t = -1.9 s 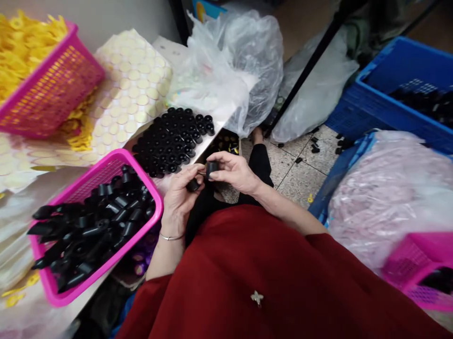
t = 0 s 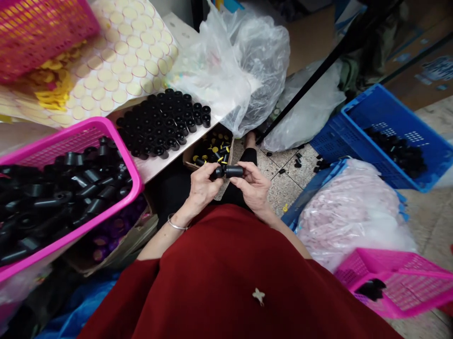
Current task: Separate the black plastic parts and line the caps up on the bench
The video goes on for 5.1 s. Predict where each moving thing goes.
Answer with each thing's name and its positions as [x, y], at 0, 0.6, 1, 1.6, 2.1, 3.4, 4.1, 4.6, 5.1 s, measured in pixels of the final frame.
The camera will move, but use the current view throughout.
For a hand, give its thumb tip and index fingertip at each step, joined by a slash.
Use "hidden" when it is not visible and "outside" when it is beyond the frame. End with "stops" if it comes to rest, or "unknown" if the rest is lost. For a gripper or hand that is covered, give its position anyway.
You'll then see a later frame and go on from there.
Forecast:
black plastic cap: [234, 171] [229, 173] [216, 160] [206, 129] hidden hidden hidden hidden hidden
black plastic tip piece: [217, 173] [214, 174] [206, 161] hidden hidden hidden hidden hidden hidden
black plastic cap: hidden hidden hidden hidden hidden [61, 174] [144, 171] [104, 164] [92, 162]
black plastic tip piece: hidden hidden hidden hidden hidden hidden hidden [45, 153] [92, 154]
left hand: [222, 177]/[225, 170] [227, 180]/[224, 166] [214, 167]/[210, 157] [171, 183]/[169, 177] [128, 198]/[117, 192] [110, 182]/[89, 157] [73, 171]/[94, 161] [54, 159]/[62, 149] [87, 153]/[96, 148]
right hand: [230, 178]/[236, 165] [229, 178]/[230, 166] [211, 173]/[207, 160] [200, 132]/[202, 123] [195, 136]/[207, 116] [109, 186]/[84, 167] [165, 181]/[161, 166] [135, 180]/[123, 159] [118, 179]/[103, 156]

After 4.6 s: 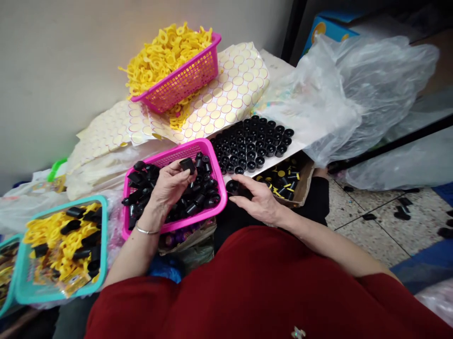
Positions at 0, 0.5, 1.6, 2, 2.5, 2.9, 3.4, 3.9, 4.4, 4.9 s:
black plastic cap: [233, 187] [225, 185] [253, 167] [299, 144] [296, 138] stops
black plastic cap: hidden hidden hidden hidden hidden [205, 170] [230, 187] [239, 181] [223, 181] [231, 181]
black plastic tip piece: [187, 166] [211, 171] hidden hidden hidden hidden hidden hidden hidden hidden
black plastic tip piece: hidden hidden hidden hidden hidden hidden [186, 166] [184, 164] [198, 180] [216, 185]
left hand: [193, 172]/[192, 163] [211, 171]/[212, 165] [228, 184]/[223, 168] [200, 181]/[195, 178] [202, 166]/[196, 166] [209, 178]/[205, 167] [194, 171]/[192, 166] [190, 168]/[184, 161] [208, 186]/[205, 170] [225, 191]/[226, 180]
right hand: [232, 197]/[227, 178] [221, 194]/[217, 174] [246, 175]/[249, 161] [294, 150]/[298, 139] [292, 153]/[302, 141] [247, 179]/[246, 164] [228, 197]/[231, 185] [233, 192]/[231, 177] [220, 188]/[220, 177] [228, 186]/[224, 177]

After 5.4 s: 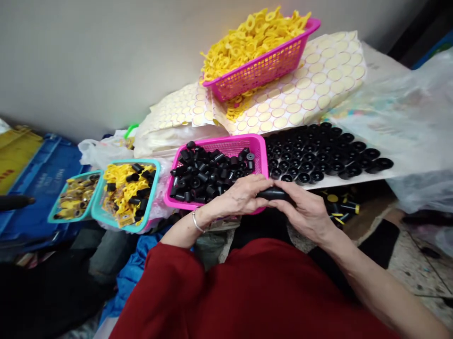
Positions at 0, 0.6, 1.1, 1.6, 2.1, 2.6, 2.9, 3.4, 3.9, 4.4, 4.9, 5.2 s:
black plastic cap: [277, 194] [321, 189] [374, 168] stops
black plastic cap: hidden hidden hidden [231, 159] [266, 185] [293, 186] [290, 189] [308, 184] [305, 188] [305, 190] [333, 188] [338, 182]
black plastic tip piece: hidden hidden hidden hidden hidden hidden [244, 151] [273, 180] [280, 183] [293, 187] hidden hidden
left hand: [276, 203]/[277, 189] [287, 204]/[301, 190] [228, 158]/[226, 154] [234, 167]/[235, 157] [271, 199]/[268, 180] [243, 152]/[242, 152] [244, 154]/[241, 154] [281, 188]/[280, 178] [290, 196]/[287, 185] [296, 197]/[300, 183] [295, 190]/[287, 167] [264, 175]/[257, 167]
right hand: [274, 199]/[269, 182] [313, 195]/[315, 184] [360, 173]/[368, 167] [364, 179]/[378, 170] [265, 192]/[258, 176] [289, 191]/[294, 181] [289, 194]/[291, 184] [305, 191]/[308, 174] [301, 196]/[303, 178] [302, 197]/[297, 182] [323, 190]/[329, 182] [326, 181]/[330, 175]

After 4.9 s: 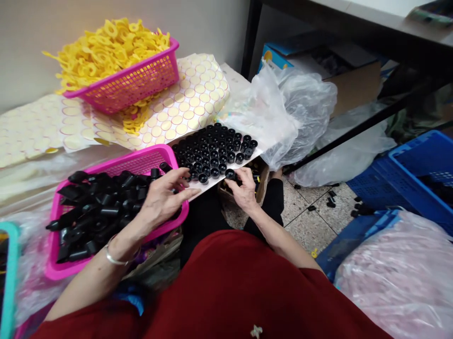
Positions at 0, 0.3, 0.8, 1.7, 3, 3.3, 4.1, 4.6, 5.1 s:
black plastic cap: [231, 175] [236, 169] [245, 154] hidden hidden hidden hidden hidden hidden
black plastic cap: hidden hidden hidden hidden hidden hidden hidden [132, 178] [152, 189]
left hand: [198, 191]/[190, 173] [173, 187]/[167, 180] [171, 189]/[165, 182] [116, 195]/[115, 191] [144, 189]/[140, 190] [149, 193]/[145, 185] [122, 170]/[123, 176] [137, 182]/[131, 184] [167, 194]/[161, 181]
right hand: [226, 179]/[228, 172] [229, 171]/[230, 165] [246, 159]/[245, 149] [251, 160]/[252, 154] [240, 158]/[241, 151] [242, 161]/[244, 153] [243, 171]/[248, 162] [250, 191]/[253, 187] [214, 207]/[210, 186]

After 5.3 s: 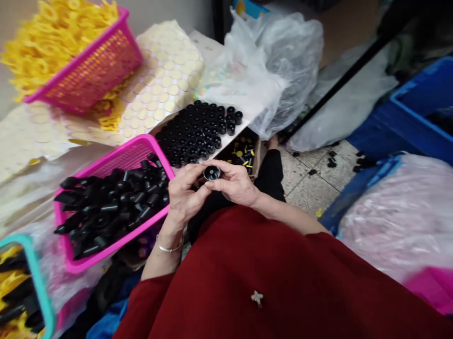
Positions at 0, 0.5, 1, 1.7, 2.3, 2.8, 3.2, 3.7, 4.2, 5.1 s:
black plastic cap: [212, 173] [263, 189] [272, 192] [260, 179] [242, 131] hidden hidden hidden hidden hidden
black plastic tip piece: hidden [248, 177] [261, 184] hidden hidden hidden hidden hidden hidden hidden
left hand: [218, 182]/[212, 170] [246, 168]/[246, 170] [263, 178]/[263, 173] [266, 185]/[265, 168] [234, 161]/[235, 153] [234, 148]/[235, 133] [229, 174]/[229, 165] [148, 183]/[154, 173] [160, 182]/[155, 179] [188, 176]/[193, 169]
right hand: [206, 183]/[200, 166] [255, 198]/[255, 179] [262, 196]/[262, 183] [263, 185]/[257, 169] [239, 134]/[236, 128] [237, 128]/[233, 120] [244, 137]/[246, 128] [239, 161]/[241, 158] [236, 167]/[239, 165] [200, 181]/[195, 169]

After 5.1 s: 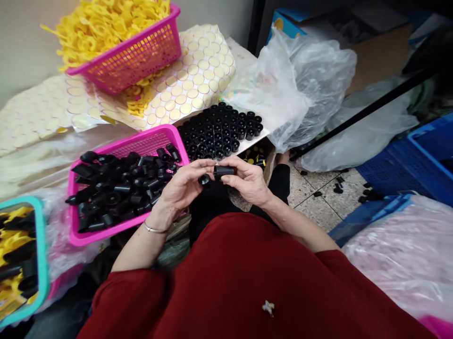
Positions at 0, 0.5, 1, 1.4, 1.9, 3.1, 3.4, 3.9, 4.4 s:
black plastic cap: [224, 171] [230, 176] [232, 175] [233, 174] [230, 172] [198, 172] [209, 168] [207, 168] [210, 165]
black plastic tip piece: [205, 180] [213, 180] [218, 175] [219, 175] hidden hidden hidden hidden hidden
left hand: [211, 171]/[215, 165] [225, 187]/[219, 177] [226, 179]/[220, 171] [232, 183]/[232, 171] [244, 176]/[235, 170] [200, 176]/[197, 169] [175, 149]/[170, 151] [160, 144]/[160, 142] unknown
right hand: [222, 178]/[217, 166] [228, 182]/[223, 171] [230, 181]/[225, 170] [231, 180]/[229, 169] [233, 179]/[230, 174] [197, 180]/[187, 161] [206, 177]/[204, 163] [205, 177]/[201, 163] [205, 175]/[204, 159]

